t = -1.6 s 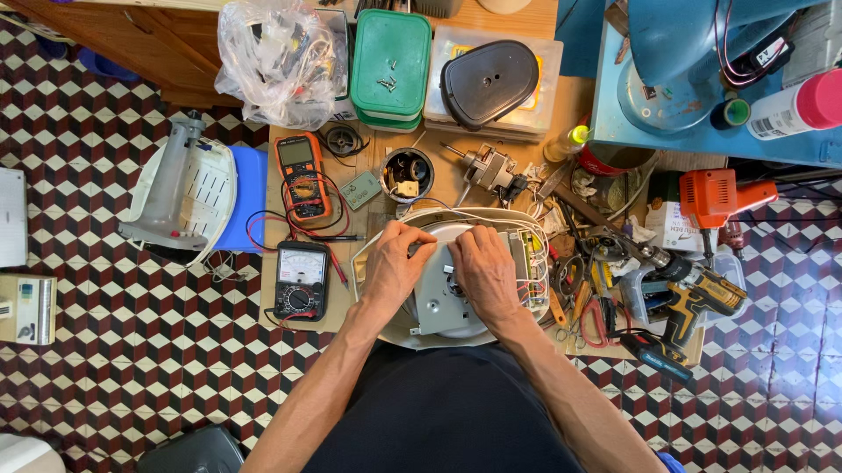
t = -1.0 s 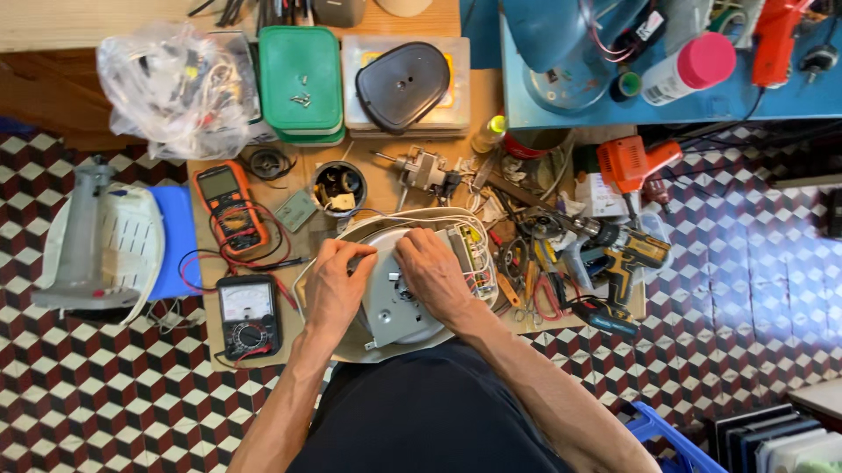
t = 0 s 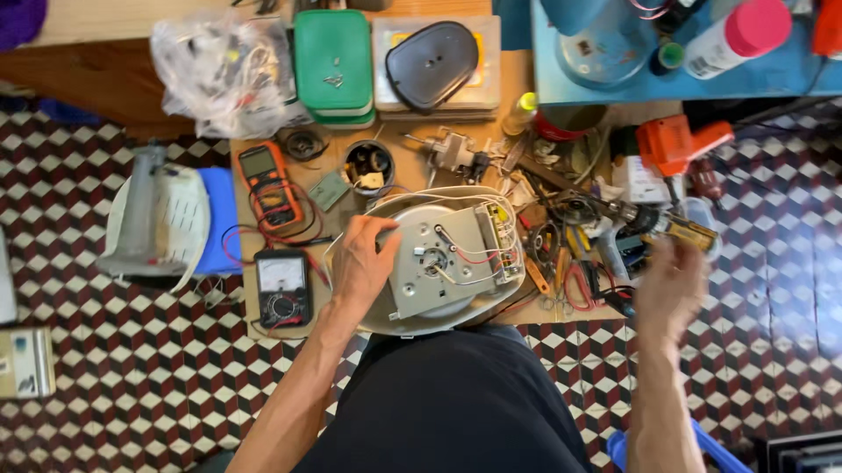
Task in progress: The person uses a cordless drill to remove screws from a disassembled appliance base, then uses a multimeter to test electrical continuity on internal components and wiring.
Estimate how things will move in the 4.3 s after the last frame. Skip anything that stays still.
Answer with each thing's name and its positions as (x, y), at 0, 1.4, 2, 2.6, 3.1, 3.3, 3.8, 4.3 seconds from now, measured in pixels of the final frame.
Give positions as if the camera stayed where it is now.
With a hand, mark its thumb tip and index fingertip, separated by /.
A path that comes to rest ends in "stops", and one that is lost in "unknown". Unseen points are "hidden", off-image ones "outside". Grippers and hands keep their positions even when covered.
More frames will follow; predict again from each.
yellow and black cordless drill: (678, 230) (665, 315) (608, 306) (615, 314) (589, 313) (586, 311) (582, 304) (562, 281)
left hand: (394, 235)/(389, 224) (452, 306)/(420, 219) stops
right hand: (663, 241)/(672, 242) (622, 324)/(617, 296) (584, 331)/(581, 307) (601, 349)/(600, 317) (576, 334)/(583, 319) (573, 332)/(582, 322) (605, 333)/(567, 318) (576, 308)/(570, 274)

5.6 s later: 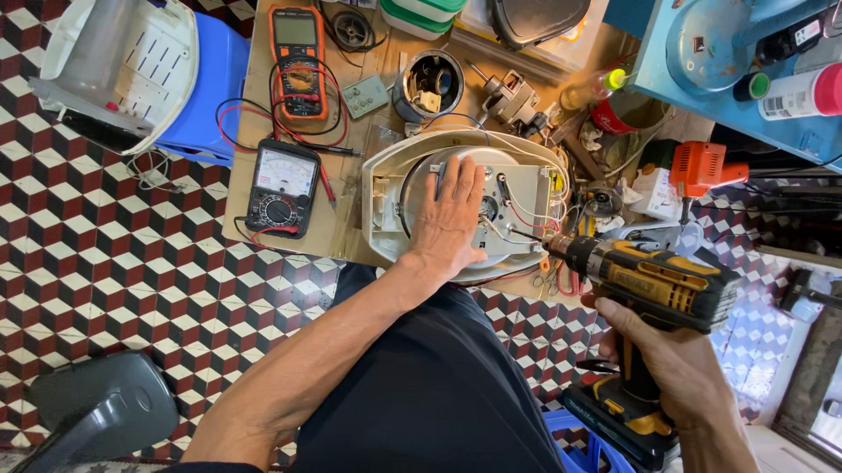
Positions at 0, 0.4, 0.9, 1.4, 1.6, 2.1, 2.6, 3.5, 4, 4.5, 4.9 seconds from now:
yellow and black cordless drill: (654, 280) (655, 263) (658, 259) (651, 258) (642, 260) (629, 255) (639, 247) (619, 243) (621, 243) (628, 241) (629, 248)
right hand: (604, 307)/(600, 299) (604, 296)/(609, 304) (605, 289)/(609, 296) (599, 289)/(610, 300) (590, 287)/(600, 294) (599, 293)/(590, 268) (618, 290)/(598, 246) (616, 288)/(608, 241) (614, 291)/(605, 241) (616, 289)/(597, 243) (617, 289)/(604, 241)

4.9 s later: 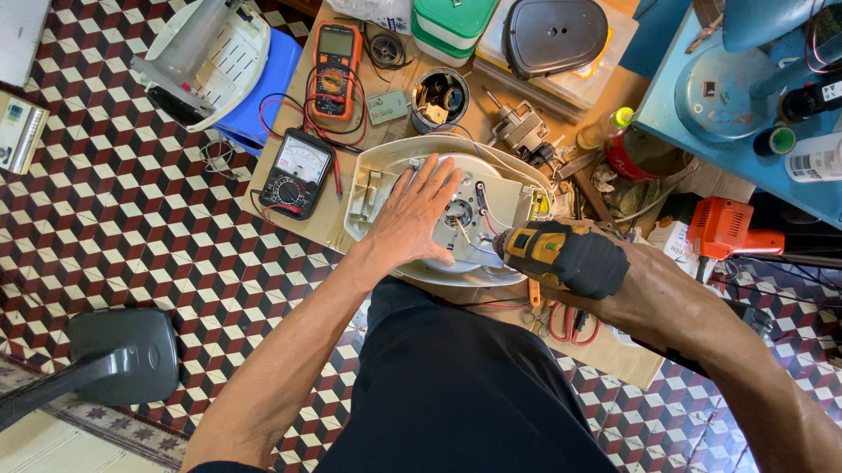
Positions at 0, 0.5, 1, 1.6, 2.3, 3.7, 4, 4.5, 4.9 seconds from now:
yellow and black cordless drill: (563, 256) (594, 259) (580, 199) (582, 199) (549, 168) (549, 166) (546, 165) (540, 159) (539, 157)
right hand: (540, 294)/(545, 248) (556, 297)/(557, 258) (537, 238)/(553, 215) (539, 241)/(554, 224) (531, 225)/(538, 196) (534, 214)/(527, 181) (532, 213)/(533, 181) (537, 208)/(541, 175) (540, 207)/(530, 172)

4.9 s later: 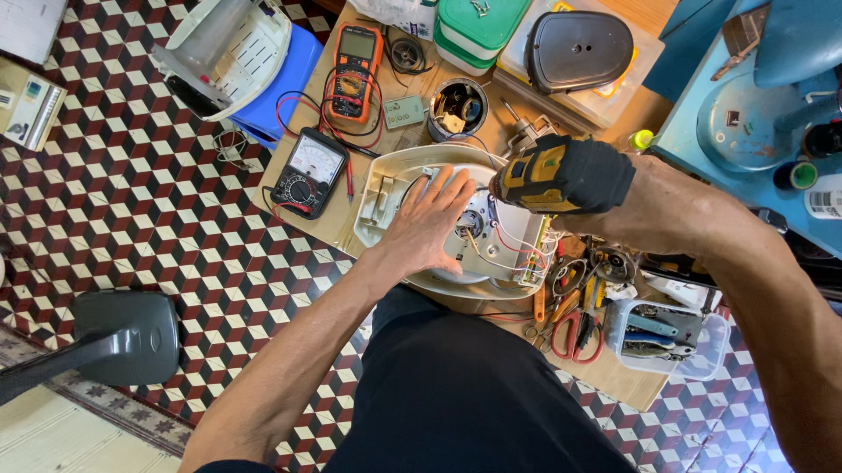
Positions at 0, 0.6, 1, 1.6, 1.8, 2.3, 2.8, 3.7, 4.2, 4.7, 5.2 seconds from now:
yellow and black cordless drill: (562, 176) (589, 164) (642, 314) (613, 320) (616, 318) (596, 308) (580, 285) (571, 296) stops
left hand: (454, 277)/(469, 184) (454, 278)/(470, 181) (482, 278)/(480, 236) (487, 263)/(487, 248) (486, 264)/(489, 250) (485, 263)/(487, 249) (484, 264)/(486, 247) (487, 270)/(484, 249) (487, 272)/(486, 250) stops
right hand: (558, 228)/(550, 190) (587, 224)/(601, 191) (591, 347)/(600, 336) (573, 345)/(582, 332) (572, 341)/(581, 334) (561, 338)/(569, 310) (544, 320)/(552, 280) (541, 331)/(558, 270) (545, 326)/(559, 274) (547, 323)/(555, 272) (545, 332)/(569, 256)

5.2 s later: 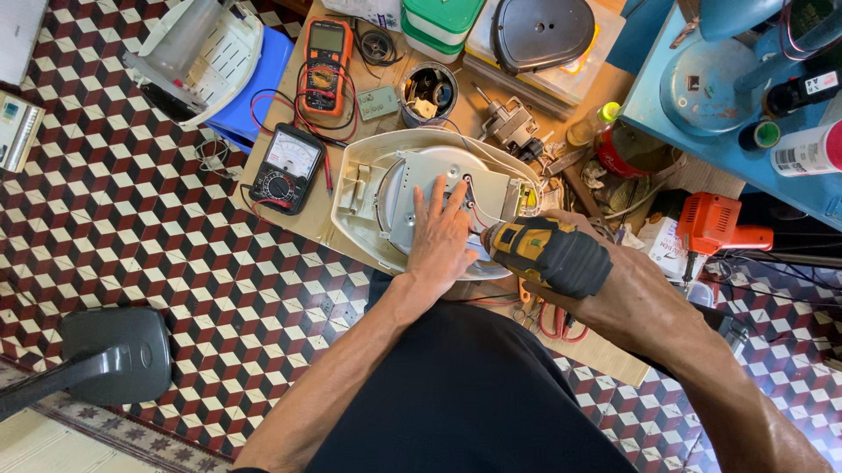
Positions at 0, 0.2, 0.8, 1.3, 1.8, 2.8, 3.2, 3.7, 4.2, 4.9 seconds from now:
yellow and black cordless drill: (546, 254) (548, 253) (563, 237) (560, 243) (567, 241) (557, 238) (546, 236) (550, 236) (614, 271) (548, 235)
left hand: (473, 257)/(464, 233) (476, 257)/(465, 233) (474, 256)/(466, 229) (476, 255)/(464, 231) (462, 225)/(465, 221) (472, 236)/(471, 232) (472, 237)/(471, 229) (471, 234)/(471, 226) (460, 222)/(460, 212) outside
right hand: (524, 295)/(544, 222) (522, 290)/(539, 225) (532, 280)/(538, 245) (526, 283)/(536, 251) (534, 281)/(537, 253) (532, 281)/(535, 251) (524, 280)/(547, 237) (524, 275)/(541, 214) (579, 306)/(579, 266) (466, 173)/(489, 157)

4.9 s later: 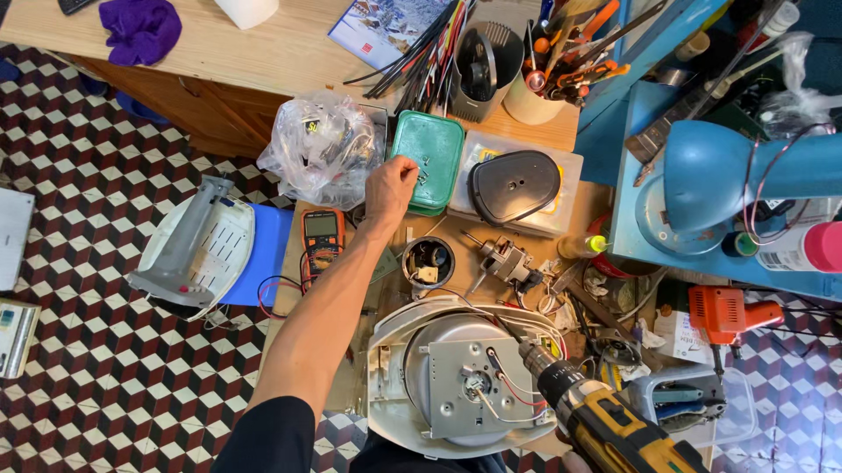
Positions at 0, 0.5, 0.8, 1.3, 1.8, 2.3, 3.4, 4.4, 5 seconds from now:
yellow and black cordless drill: (612, 427) (575, 417) (578, 429) outside outside outside outside outside outside
small metal screw: hidden hidden hidden (501, 341) (533, 423) (534, 448) (510, 411) (506, 422) (506, 419)
left hand: (417, 169)/(412, 165) (424, 181)/(415, 175) (427, 186)/(418, 185) (491, 325)/(510, 327) (520, 411)/(534, 415) (525, 436)/(541, 446) (510, 424)/(524, 413) (443, 459)/(440, 354) (442, 451)/(444, 355)
right hand: (510, 365)/(523, 335) (468, 327)/(485, 301) (477, 344)/(495, 317) (536, 464)/(555, 428) outside outside outside outside outside

